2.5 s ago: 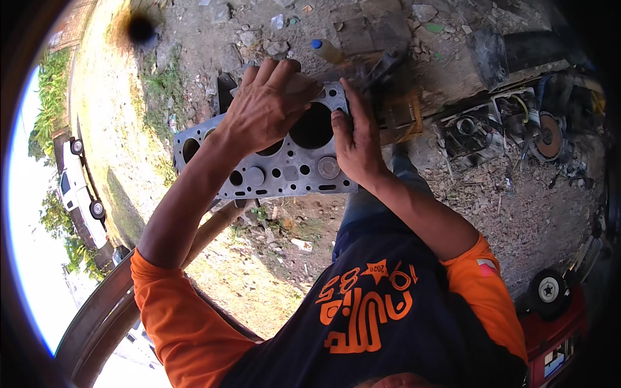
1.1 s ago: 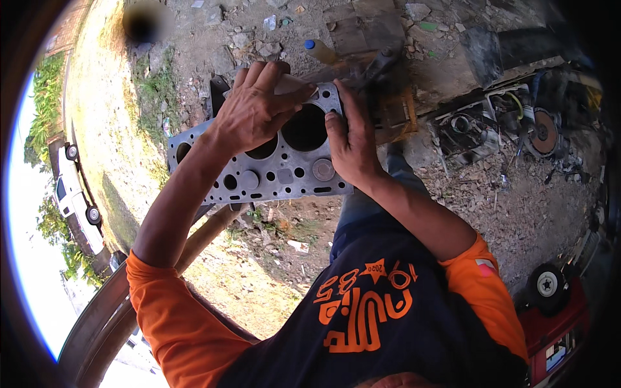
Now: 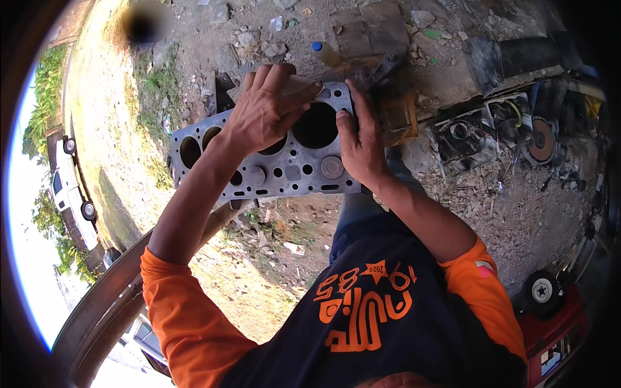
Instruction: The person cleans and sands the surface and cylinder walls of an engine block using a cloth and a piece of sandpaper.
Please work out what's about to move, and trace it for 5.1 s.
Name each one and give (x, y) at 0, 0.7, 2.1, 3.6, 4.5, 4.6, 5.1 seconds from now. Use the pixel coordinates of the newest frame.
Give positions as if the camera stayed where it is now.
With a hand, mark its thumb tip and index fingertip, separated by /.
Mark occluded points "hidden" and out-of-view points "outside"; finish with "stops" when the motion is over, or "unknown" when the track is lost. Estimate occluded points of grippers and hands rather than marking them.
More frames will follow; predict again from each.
folded reddish-brown sandpaper: (299, 87) (282, 96) (277, 130) (284, 125) (285, 118) (277, 105) (282, 112)
left hand: (301, 109)/(318, 90) (297, 113)/(296, 91) (298, 131)/(286, 111) (303, 130)/(292, 109) (300, 123)/(291, 103) (298, 116)/(288, 97) (297, 115)/(288, 97)
right hand: (340, 112)/(349, 82) (346, 110)/(353, 81) (340, 113)/(348, 81) (350, 111)/(357, 79) stops

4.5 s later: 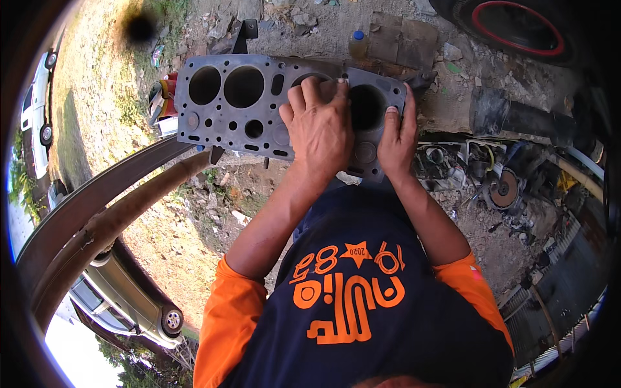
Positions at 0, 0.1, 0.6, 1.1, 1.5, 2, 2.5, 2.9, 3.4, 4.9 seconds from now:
folded reddish-brown sandpaper: (328, 89) (324, 73) (325, 82) (329, 88) (322, 77) (325, 88) (321, 84) (318, 72) (315, 78) (316, 73)
left hand: (342, 100)/(339, 78) (342, 93)/(338, 71) (341, 92)/(337, 71) (344, 100)/(340, 78) (341, 90)/(337, 69) (343, 97)/(337, 75) (341, 94)/(335, 72) (338, 88)/(332, 67) stops

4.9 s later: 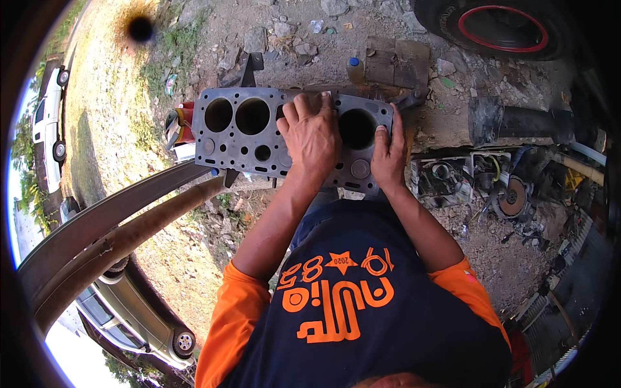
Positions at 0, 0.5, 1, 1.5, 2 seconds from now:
folded reddish-brown sandpaper: (314, 101) (311, 101) (313, 97) (318, 115) (305, 125)
left hand: (332, 116)/(326, 97) (331, 114)/(324, 96) (333, 112)/(326, 94) (334, 124)/(329, 104) (297, 107)/(310, 97)

